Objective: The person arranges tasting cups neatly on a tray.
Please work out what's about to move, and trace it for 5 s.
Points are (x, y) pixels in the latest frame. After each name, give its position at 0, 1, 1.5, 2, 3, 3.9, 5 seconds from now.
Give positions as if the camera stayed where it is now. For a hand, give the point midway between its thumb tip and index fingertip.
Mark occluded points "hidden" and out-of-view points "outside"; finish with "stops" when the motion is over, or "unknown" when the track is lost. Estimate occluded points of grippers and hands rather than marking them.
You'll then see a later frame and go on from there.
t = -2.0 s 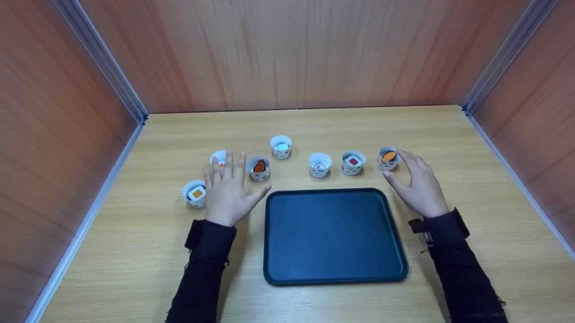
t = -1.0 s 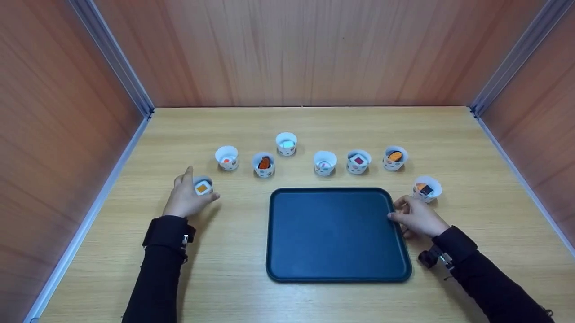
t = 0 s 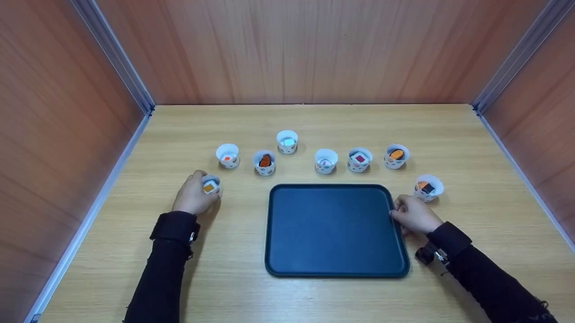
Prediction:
paper cup with yellow-centered square sushi: (210, 187) (289, 196) stops
paper cup with orange-dot white sushi: (228, 156) (228, 156) (228, 156) (228, 156) (228, 154) (231, 162) (322, 191)
left hand: (208, 184) (286, 197) (288, 189) (248, 157) (223, 150) (228, 158) (319, 190)

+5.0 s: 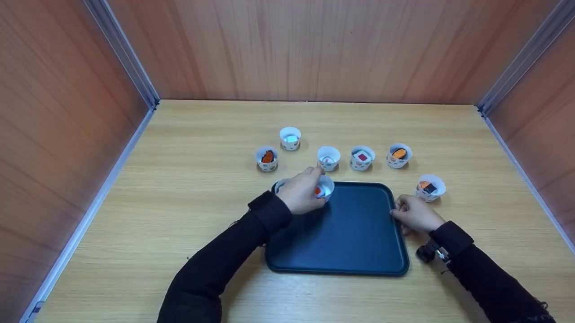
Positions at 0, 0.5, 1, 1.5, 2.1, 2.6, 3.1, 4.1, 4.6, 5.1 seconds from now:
paper cup with red roe sushi: (267, 159) (267, 159) (267, 159) (267, 159) (267, 159) (268, 158) (266, 160) (296, 174) (347, 188) (369, 196)
left hand: (321, 187) (323, 192) (324, 183) (288, 152) (262, 150) (264, 155) (263, 161) (295, 173) (345, 188) (363, 197)

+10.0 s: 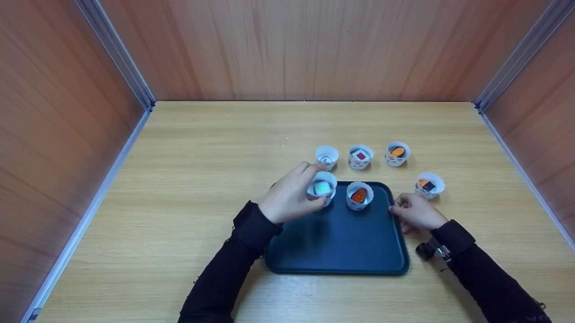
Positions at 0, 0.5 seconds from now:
right hand: (389, 210) (376, 179)

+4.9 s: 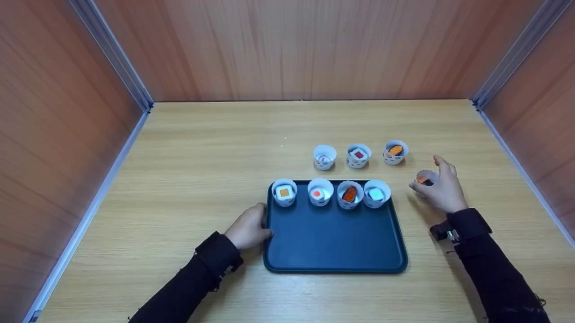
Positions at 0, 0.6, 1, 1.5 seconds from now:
paper cup with seaweed-banded salmon sushi: (426, 180) (424, 183) (413, 174) (369, 177)
right hand: (421, 170) (419, 180) (409, 170) (362, 174)

